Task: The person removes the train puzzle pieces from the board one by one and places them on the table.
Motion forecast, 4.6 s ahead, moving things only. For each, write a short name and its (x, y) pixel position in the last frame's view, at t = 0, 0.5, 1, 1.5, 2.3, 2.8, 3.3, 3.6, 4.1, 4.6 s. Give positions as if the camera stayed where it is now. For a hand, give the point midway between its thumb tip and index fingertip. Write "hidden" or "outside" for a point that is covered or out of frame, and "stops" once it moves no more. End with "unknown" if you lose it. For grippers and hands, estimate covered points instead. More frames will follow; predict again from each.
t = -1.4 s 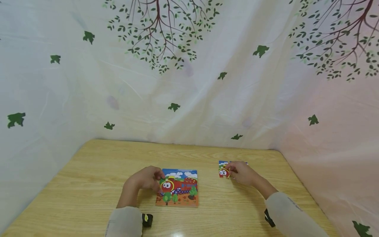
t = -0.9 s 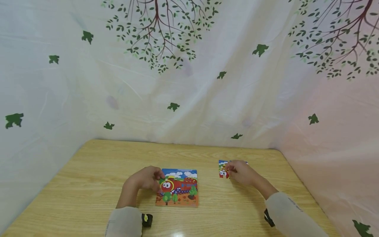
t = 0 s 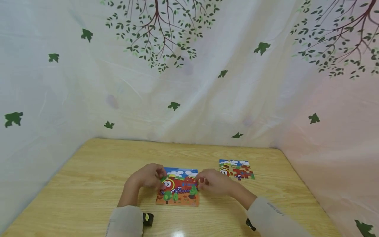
orange corner puzzle piece with one tree: (191, 195) (191, 195) (191, 195) (191, 195) (190, 191) (191, 192) (191, 193) (191, 192) (191, 190) (202, 185)
left hand: (167, 183) (172, 185) (179, 189) stops
right hand: (197, 184) (186, 194) (187, 195) (187, 194) (188, 192) (189, 192) (190, 193) (190, 193) (192, 186) (204, 177)

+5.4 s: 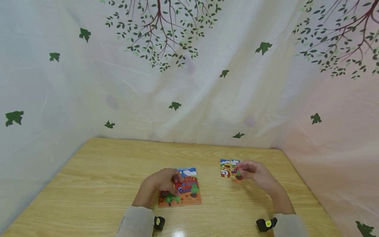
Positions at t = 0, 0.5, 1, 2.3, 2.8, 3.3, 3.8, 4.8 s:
orange corner puzzle piece with one tree: (237, 176) (250, 181) (255, 185) stops
left hand: (182, 189) (181, 189) (181, 189) (181, 189) (180, 189) (180, 189) (175, 189) (172, 189)
right hand: (239, 169) (251, 173) (255, 178) (254, 180) (252, 176) (237, 172) (218, 177) (186, 194)

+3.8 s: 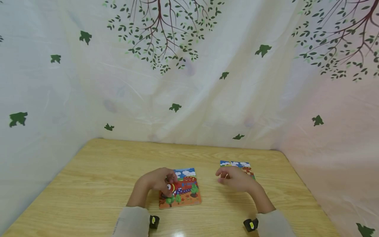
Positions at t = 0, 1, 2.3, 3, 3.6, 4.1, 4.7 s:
edge puzzle piece with tree and wheels: (180, 197) (180, 197) (180, 197) (179, 197) (189, 193) (220, 184) (238, 186)
right hand: (217, 178) (185, 195) (184, 197) (183, 196) (193, 188) (224, 181) (241, 183)

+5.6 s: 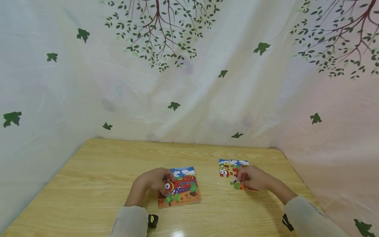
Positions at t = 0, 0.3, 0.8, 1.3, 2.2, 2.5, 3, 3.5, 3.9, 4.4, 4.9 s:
corner puzzle piece with green bushes: (168, 199) (168, 199) (168, 199) (168, 199) (168, 199) (166, 197) (167, 197) (167, 195) (169, 194) (177, 190) (198, 185)
left hand: (172, 189) (172, 189) (171, 188) (167, 184) stops
right hand: (240, 183) (240, 181) (224, 176) (203, 178) (170, 193) (168, 194) (169, 194) (169, 193) (170, 192) (180, 183) (198, 179)

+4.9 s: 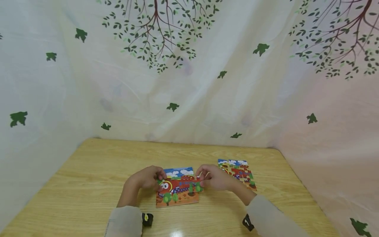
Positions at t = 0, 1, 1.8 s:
corner puzzle piece with green bushes: (198, 186) (227, 184) (227, 185)
right hand: (198, 180) (228, 177) (227, 180)

